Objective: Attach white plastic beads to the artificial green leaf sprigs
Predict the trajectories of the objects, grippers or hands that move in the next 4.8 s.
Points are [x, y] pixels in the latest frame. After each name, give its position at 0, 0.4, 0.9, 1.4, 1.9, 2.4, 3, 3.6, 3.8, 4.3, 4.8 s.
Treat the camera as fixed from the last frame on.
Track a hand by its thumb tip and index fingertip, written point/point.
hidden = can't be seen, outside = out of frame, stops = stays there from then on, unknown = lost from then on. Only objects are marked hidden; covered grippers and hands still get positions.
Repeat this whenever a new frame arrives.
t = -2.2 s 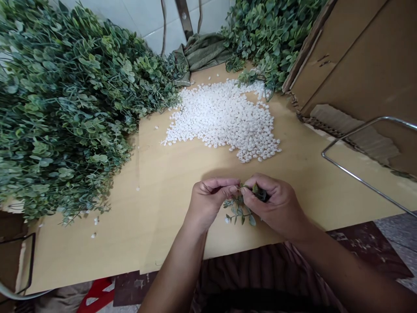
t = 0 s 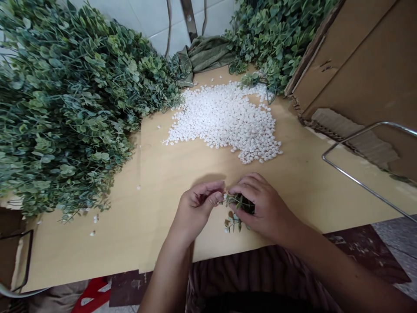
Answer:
green leaf sprig with white beads: [236, 209] [244, 200] [262, 194] [267, 192] [264, 193] [255, 195] [246, 196] stops
left hand: [228, 195]/[224, 185] [221, 175]/[225, 171] [244, 162]/[246, 156] [228, 163]/[236, 160] [221, 162]/[227, 159] [240, 178]/[239, 173] [240, 182]/[238, 179] [238, 183]/[238, 178] [238, 182]/[238, 178] [239, 183]/[238, 178] [242, 185]/[239, 179]
right hand: [237, 201]/[228, 197] [247, 193]/[243, 194] [263, 185]/[260, 184] [267, 180]/[265, 182] [260, 182]/[259, 182] [248, 183]/[252, 192] [243, 185]/[242, 190] [243, 185]/[244, 193] [245, 185]/[248, 193] [246, 186]/[253, 195] [247, 186]/[254, 195]

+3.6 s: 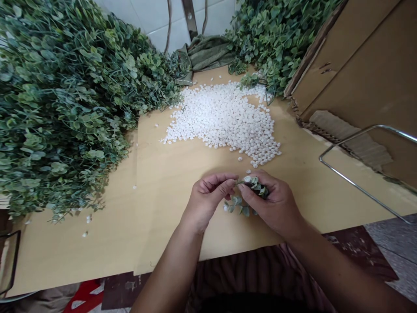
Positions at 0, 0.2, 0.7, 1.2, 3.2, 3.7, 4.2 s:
green leaf sprig: hidden hidden hidden hidden [120, 149] [117, 138] [180, 195]
left hand: [237, 183]/[236, 179] [236, 183]/[236, 178] [238, 184]/[237, 178] [240, 185]/[238, 179] [128, 150]/[123, 142] [122, 139]/[127, 141] [173, 195]/[173, 197]
right hand: [242, 186]/[243, 193] [243, 185]/[246, 193] [244, 186]/[252, 196] [246, 187]/[252, 196] unknown

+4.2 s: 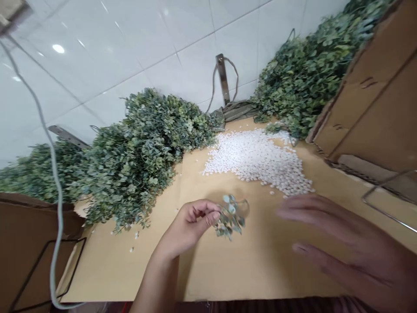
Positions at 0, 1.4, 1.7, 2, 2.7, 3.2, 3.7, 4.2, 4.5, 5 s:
green leaf sprig: [230, 217] [281, 237] [296, 237] [296, 235] [285, 230] [284, 230] [283, 231] [283, 232] [283, 232] [288, 232]
left hand: [227, 214]/[222, 218] [271, 216]/[274, 213] [277, 206]/[282, 203] [270, 194]/[274, 194] [274, 213]/[269, 212] [273, 213]/[268, 209] [274, 214]/[270, 210] [279, 215]/[273, 213] [279, 212]/[275, 209] [277, 227]/[277, 213]
right hand: [292, 246]/[275, 223] [277, 222]/[270, 219] [290, 219]/[283, 223] [292, 221]/[287, 224] [277, 216]/[274, 227] [275, 214]/[274, 227] [274, 213]/[275, 228] [274, 215]/[276, 228] [275, 213]/[276, 226] [297, 211]/[288, 205]

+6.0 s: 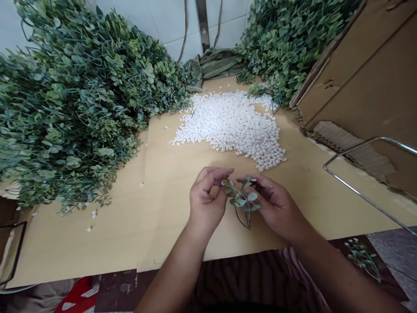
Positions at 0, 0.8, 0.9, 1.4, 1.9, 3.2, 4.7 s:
green leaf sprig: [242, 197] [261, 208] [256, 211] [251, 213] [251, 213] [268, 222] [262, 218]
left hand: [224, 185]/[233, 172] [231, 187]/[239, 179] [232, 186]/[238, 179] [231, 192]/[242, 186] [224, 203]/[244, 193] [257, 199]/[253, 195] [255, 198]/[257, 192]
right hand: [245, 187]/[238, 185] [269, 194]/[245, 195] [261, 201]/[241, 202] [249, 202]/[244, 206] [251, 202]/[236, 207] [265, 205]/[269, 223] [256, 203]/[266, 220]

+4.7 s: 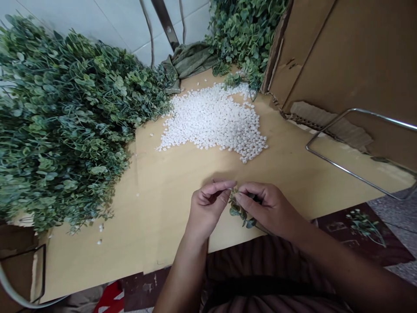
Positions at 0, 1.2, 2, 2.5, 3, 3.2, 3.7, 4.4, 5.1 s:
left hand: [235, 192]/[237, 185] [234, 194]/[244, 187] [234, 195]/[241, 187] [236, 193]/[238, 187] [239, 191]/[238, 185] [238, 190]/[236, 187] [235, 191]/[240, 185] [241, 195]/[243, 189] [241, 195]/[233, 193]

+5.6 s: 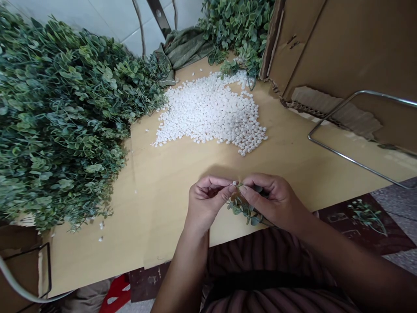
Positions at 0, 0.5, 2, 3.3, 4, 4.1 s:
right hand: [241, 189]/[250, 203] [240, 187]/[250, 201] [240, 188]/[245, 201] [240, 187]/[247, 201] [238, 185]/[243, 199] [239, 185]/[243, 199]

